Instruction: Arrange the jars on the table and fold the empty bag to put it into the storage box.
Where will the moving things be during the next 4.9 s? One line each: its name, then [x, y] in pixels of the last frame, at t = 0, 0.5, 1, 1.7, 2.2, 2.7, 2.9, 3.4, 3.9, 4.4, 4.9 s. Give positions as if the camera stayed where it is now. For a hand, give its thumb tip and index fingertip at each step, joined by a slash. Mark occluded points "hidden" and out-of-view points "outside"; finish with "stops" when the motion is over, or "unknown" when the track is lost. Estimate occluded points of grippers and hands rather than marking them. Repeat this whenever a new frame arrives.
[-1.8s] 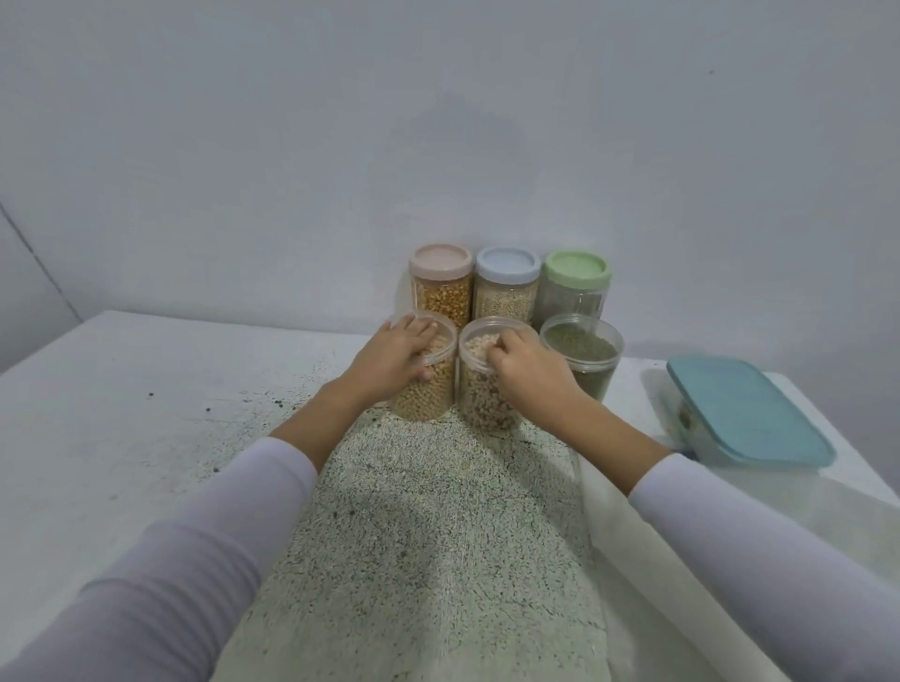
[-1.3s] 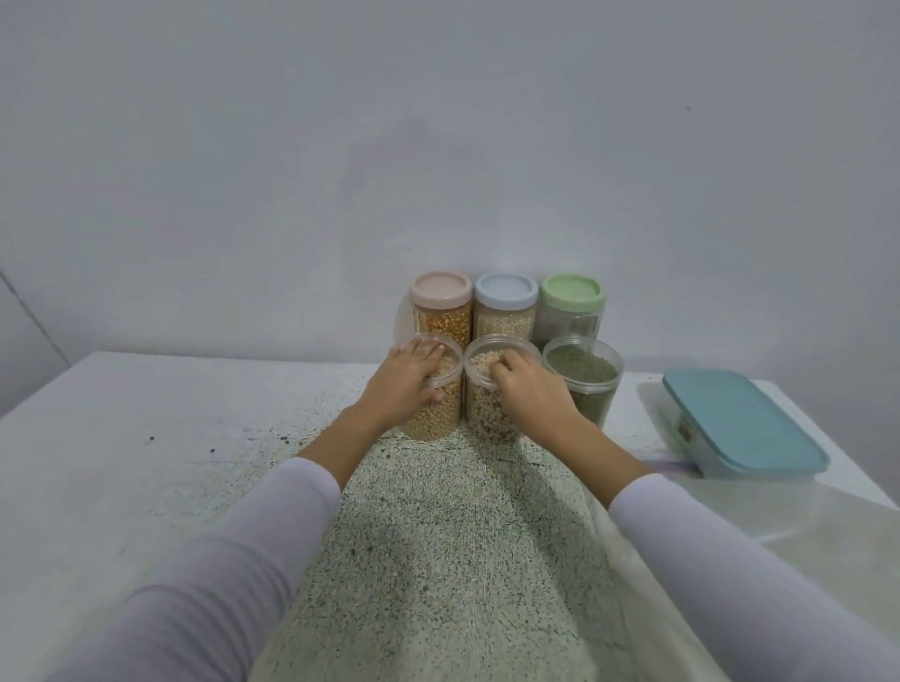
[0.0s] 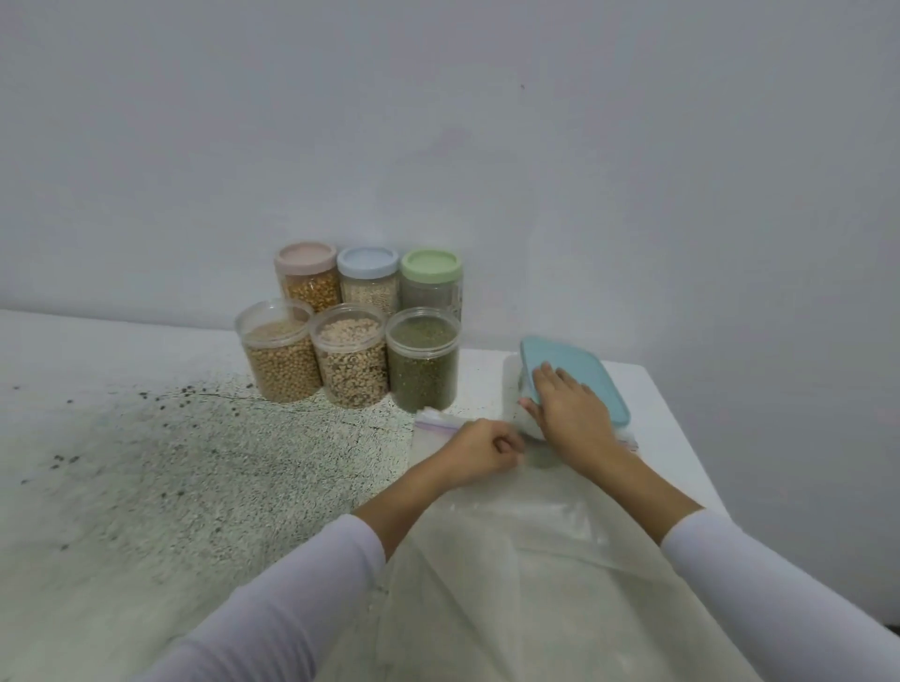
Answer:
light blue box lid: [574, 380] [470, 297] [304, 368] [327, 371] [249, 425] [99, 378] [47, 404] [79, 457] [77, 473] stops
translucent plastic storage box: [560, 404] [448, 326] [282, 407] [205, 490] [199, 507] [163, 480] [163, 477] [177, 475] stops
clear zip bag with purple seal: [534, 555] [545, 535] [518, 500] [518, 500] [518, 500] [518, 500] [518, 500] [518, 500] [518, 500] [522, 529] [539, 547]
left hand: [512, 459]/[519, 452] [474, 419]/[481, 425] [283, 368]/[321, 361] [185, 435]/[246, 438] [166, 417]/[188, 427] [43, 346]/[50, 356] outside [30, 434]/[26, 426] [25, 419]/[21, 428] [374, 391]/[373, 397] [435, 461]/[437, 438]
right hand: [522, 391]/[538, 357] [481, 334]/[482, 301] [317, 393]/[317, 362] [388, 295]/[378, 330] [286, 333]/[280, 355] [224, 313]/[221, 357] [240, 398]/[257, 416] [244, 441]/[248, 438] [248, 419]/[256, 433] [491, 416]/[494, 424] [483, 560]/[509, 575]

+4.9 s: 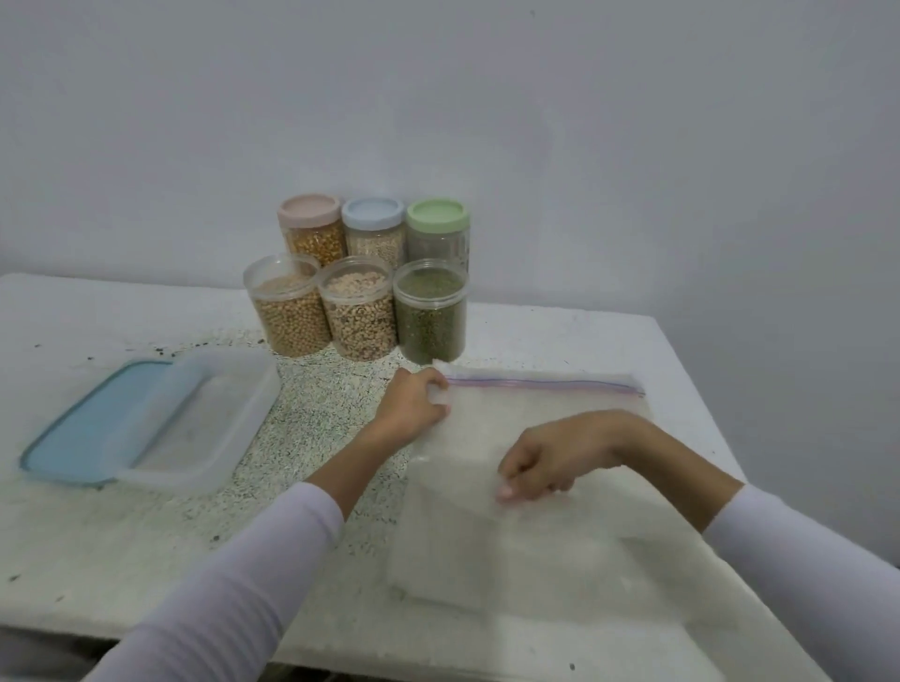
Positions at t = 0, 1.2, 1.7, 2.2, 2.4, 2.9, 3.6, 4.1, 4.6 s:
clear zip bag with purple seal: [548, 492] [543, 482] [544, 484] [546, 475] [542, 467] [547, 465] [524, 405] [532, 407] [526, 430]
left hand: [448, 411]/[450, 389] [446, 380]/[419, 376] [444, 429]/[432, 438] [427, 428]/[394, 406] [426, 428]/[414, 404] [441, 480]/[446, 459] [414, 417]/[409, 440] [500, 362]/[495, 336] [506, 403]/[494, 358]
right hand: [495, 496]/[520, 509] [623, 385]/[637, 392] [637, 455]/[667, 460] [639, 434]/[663, 423] [676, 441]/[658, 420] [681, 492]/[657, 473] [637, 417]/[671, 453] [634, 408]/[654, 405] [604, 426]/[594, 414]

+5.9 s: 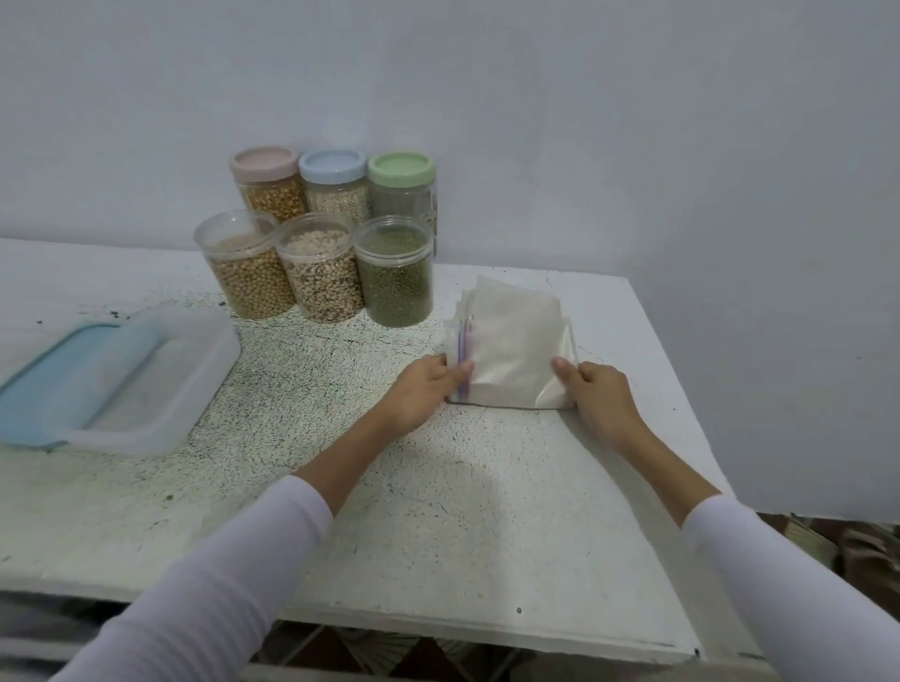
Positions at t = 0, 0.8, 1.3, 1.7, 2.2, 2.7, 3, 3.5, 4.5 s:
clear zip bag with purple seal: [512, 347] [517, 351] [512, 363] [507, 377] [506, 381] [508, 380] [506, 378] [315, 325] [99, 369]
left hand: [473, 367]/[476, 384] [486, 353]/[490, 346] [485, 333]/[460, 341] [472, 325]/[441, 336] [471, 336]/[431, 348] [480, 323]/[447, 328] [487, 318]/[466, 342] [369, 274]/[360, 260] [159, 291]/[141, 305]
right hand: [556, 357]/[583, 392] [553, 379]/[540, 368] [546, 347]/[572, 361] [562, 351]/[564, 346] [559, 367]/[560, 376] [557, 362]/[558, 359] [560, 359]/[555, 353] [353, 289]/[355, 263] [140, 318]/[207, 301]

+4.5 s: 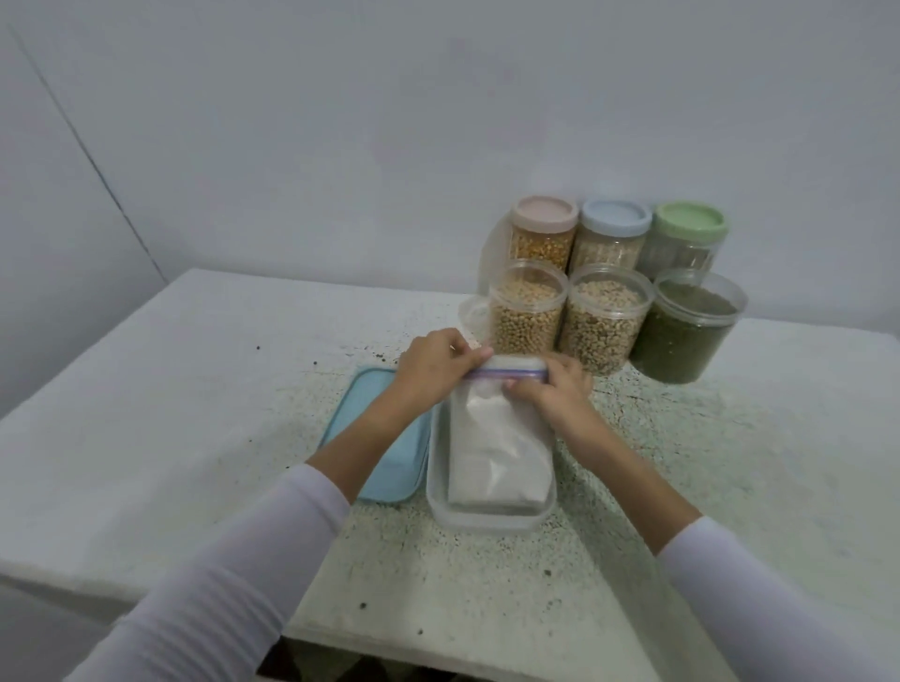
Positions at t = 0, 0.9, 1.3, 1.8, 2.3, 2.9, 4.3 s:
light blue box lid: [378, 439] [372, 439] [364, 421] [417, 309] [466, 405] [481, 424] [467, 420]
translucent plastic storage box: [492, 453] [492, 453] [492, 453] [492, 453] [484, 456] [488, 458] [472, 438]
clear zip bag with purple seal: [499, 439] [473, 438] [466, 437] [465, 437] [502, 483] hidden hidden
left hand: [490, 349]/[468, 362] [386, 368]/[393, 353] [350, 344]/[361, 342] [417, 282]/[419, 278] [482, 472]/[483, 450] [497, 510]/[498, 478] [430, 346]/[429, 351]
right hand: [499, 381]/[521, 358] [493, 479]/[474, 403] [488, 478]/[469, 403] [484, 472]/[466, 403] [506, 409]/[501, 394] [526, 397]/[534, 393] [513, 341]/[514, 337]

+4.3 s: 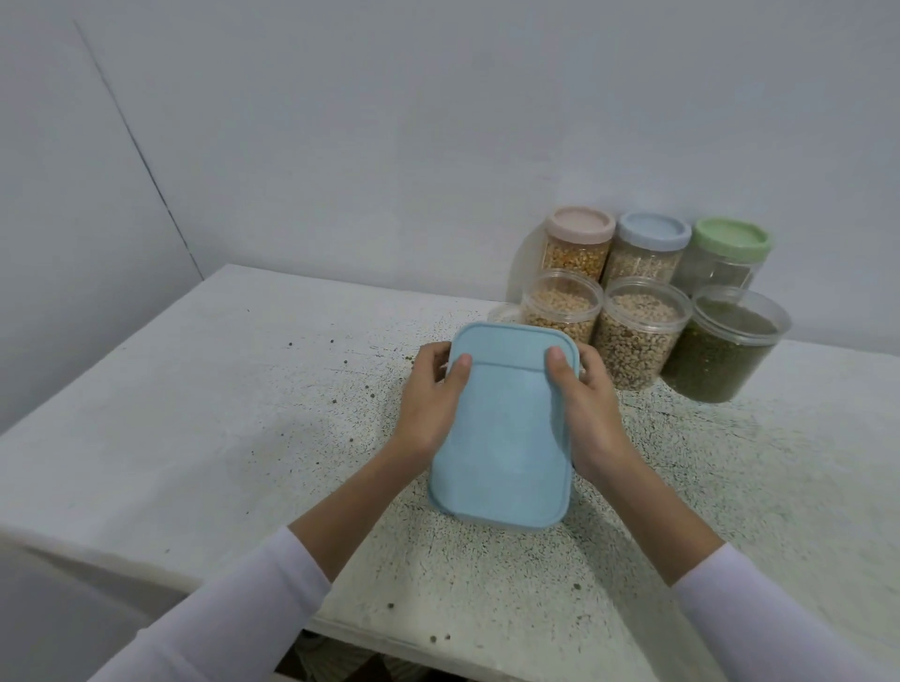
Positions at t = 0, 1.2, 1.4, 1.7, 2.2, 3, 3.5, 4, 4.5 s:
light blue box lid: [505, 425] [518, 342] [517, 317] [531, 313] [809, 352] [862, 402] [849, 383] [820, 343] [832, 339]
translucent plastic storage box: [505, 443] [517, 356] [516, 331] [530, 327] [805, 367] [865, 434] [849, 413] [822, 372] [833, 365]
left hand: [464, 349]/[462, 354] [464, 262]/[477, 301] [486, 321]/[482, 339] [499, 313]/[494, 334] [777, 350]/[729, 311] [851, 404]/[794, 365] [816, 442]/[807, 427] [796, 379]/[819, 336] [814, 388]/[828, 326]
right hand: [549, 348]/[549, 344] [540, 318]/[538, 334] [544, 289]/[543, 309] [520, 329]/[557, 319] [838, 372]/[861, 360] [886, 421]/[893, 389] [880, 441]/[841, 410] [834, 414]/[814, 372] [822, 394]/[819, 339]

